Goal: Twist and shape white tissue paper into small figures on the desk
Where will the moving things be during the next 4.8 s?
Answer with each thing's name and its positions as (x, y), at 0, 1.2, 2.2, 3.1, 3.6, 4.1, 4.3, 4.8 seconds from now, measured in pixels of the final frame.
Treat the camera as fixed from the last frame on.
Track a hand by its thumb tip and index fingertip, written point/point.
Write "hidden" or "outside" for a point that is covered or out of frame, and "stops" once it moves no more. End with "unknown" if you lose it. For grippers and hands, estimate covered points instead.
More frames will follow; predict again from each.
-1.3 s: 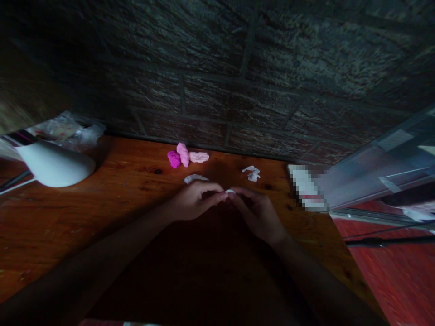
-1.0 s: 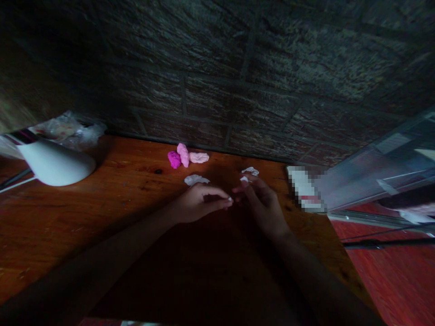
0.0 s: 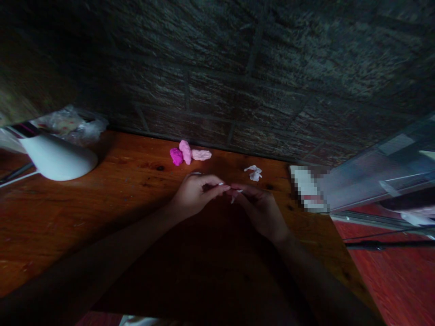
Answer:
small white tissue strip: (236, 194) (227, 200) (230, 194) stops
left hand: (228, 187)/(227, 192) (210, 181)/(216, 178) (225, 194)/(230, 193) (228, 198)/(234, 194) (227, 192)/(230, 193) (227, 195)/(231, 191) (226, 193)/(230, 192) (225, 195)/(231, 195)
right hand: (231, 193)/(227, 189) (222, 206)/(221, 198) (232, 201)/(232, 185) (234, 198)/(226, 196) (233, 196)/(227, 193) (234, 195)/(229, 192) (232, 197)/(227, 193) (231, 198)/(225, 195)

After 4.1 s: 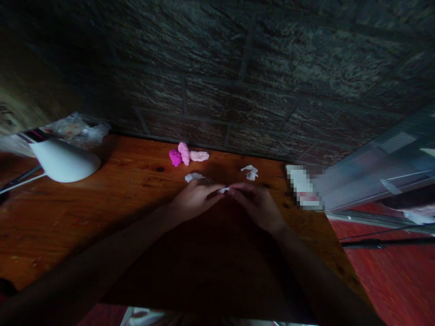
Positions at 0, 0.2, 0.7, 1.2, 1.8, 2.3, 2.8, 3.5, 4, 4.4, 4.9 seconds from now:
left hand: (223, 195)/(228, 191) (222, 193)/(226, 192) (222, 194)/(227, 194) (226, 198)/(228, 199) (226, 193)/(224, 198) (225, 195)/(228, 195) (225, 194)/(225, 195) (230, 195)/(227, 202) (231, 194)/(228, 201) (228, 195)/(226, 205) (231, 198)/(233, 205)

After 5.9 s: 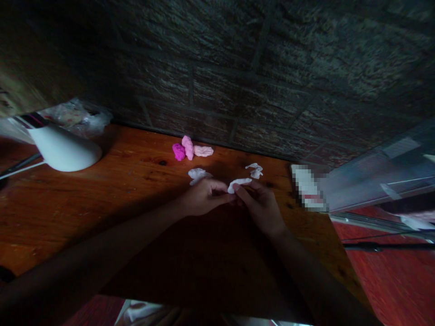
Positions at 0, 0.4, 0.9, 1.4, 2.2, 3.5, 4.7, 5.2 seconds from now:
small white tissue strip: (239, 183) (238, 183) (236, 184) (236, 183) (234, 182) (234, 185) (260, 156) (261, 161)
left hand: (236, 198)/(237, 204) (233, 192)/(232, 200) (235, 191)/(230, 200) (233, 188)/(235, 186) (233, 192)/(231, 188) (233, 188)/(233, 189) (253, 156)/(256, 156) (255, 161)/(258, 160)
right hand: (233, 186)/(231, 188) (238, 182)/(234, 182) (237, 186)/(235, 181) (239, 183)/(238, 179) (240, 182)/(239, 178) (234, 190)/(232, 186) (263, 163)/(260, 159) (262, 166)/(260, 164)

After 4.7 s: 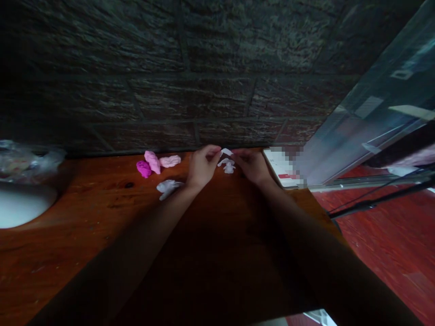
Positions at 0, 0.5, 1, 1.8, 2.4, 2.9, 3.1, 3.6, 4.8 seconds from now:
left hand: (220, 154)/(222, 152) (223, 157)/(225, 156) (222, 162)/(224, 158) (221, 159)/(223, 156) (221, 158)/(223, 154) (223, 162)/(225, 155) (224, 163)/(226, 157) (223, 162)/(225, 156) (175, 191)/(181, 185)
right hand: (232, 157)/(229, 155) (233, 161)/(231, 159) (232, 161)/(230, 159) (232, 160)/(230, 158) (233, 160)/(230, 159) (234, 160)/(230, 158) (235, 160)/(231, 159) (235, 163)/(231, 160) (197, 192)/(209, 203)

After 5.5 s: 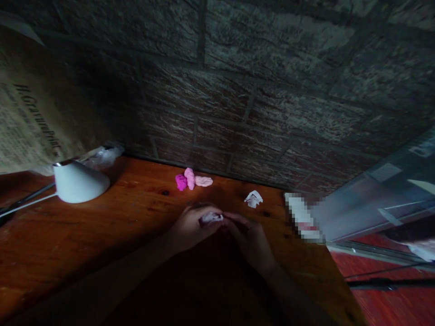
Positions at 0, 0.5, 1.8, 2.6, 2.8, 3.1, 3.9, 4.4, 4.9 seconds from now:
crumpled white tissue wad: (211, 218) (217, 215) (218, 222) (202, 214) (200, 213) hidden hidden (190, 219) (190, 219)
torn white tissue piece: hidden hidden hidden (246, 242) (246, 233) hidden hidden (232, 233) (228, 227)
left hand: (221, 221)/(224, 221) (225, 228)/(225, 207) (222, 221)/(225, 219) (215, 212)/(214, 219) (217, 209)/(213, 219) (213, 200)/(200, 222) (204, 210)/(206, 207) (234, 251)/(234, 238) (225, 233)/(228, 232)
right hand: (224, 222)/(218, 216) (226, 220)/(224, 221) (222, 228)/(219, 218) (233, 221)/(230, 221) (238, 210)/(237, 229) (235, 214)/(227, 216) (247, 204)/(234, 228) (237, 216)/(228, 211) (220, 230)/(215, 232)

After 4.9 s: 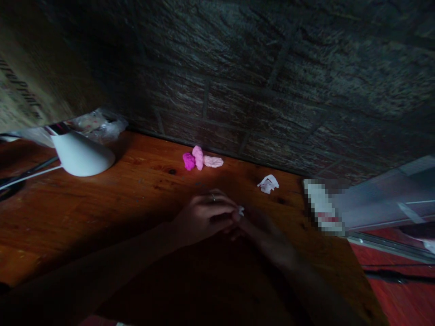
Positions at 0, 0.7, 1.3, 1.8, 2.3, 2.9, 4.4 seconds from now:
torn white tissue piece: (241, 212) (251, 221) (245, 219) (239, 218) (236, 223) (236, 211) (239, 209)
left hand: (237, 218)/(241, 218) (244, 238)/(246, 206) (239, 229)/(247, 213) (239, 235)/(246, 208) (240, 233)/(250, 206) (237, 223)/(242, 200) (235, 207)/(237, 211)
right hand: (232, 215)/(226, 216) (236, 209)/(228, 230) (237, 217)/(231, 234) (233, 220)/(225, 233) (234, 217)/(224, 222) (239, 219)/(229, 207) (234, 217)/(236, 208)

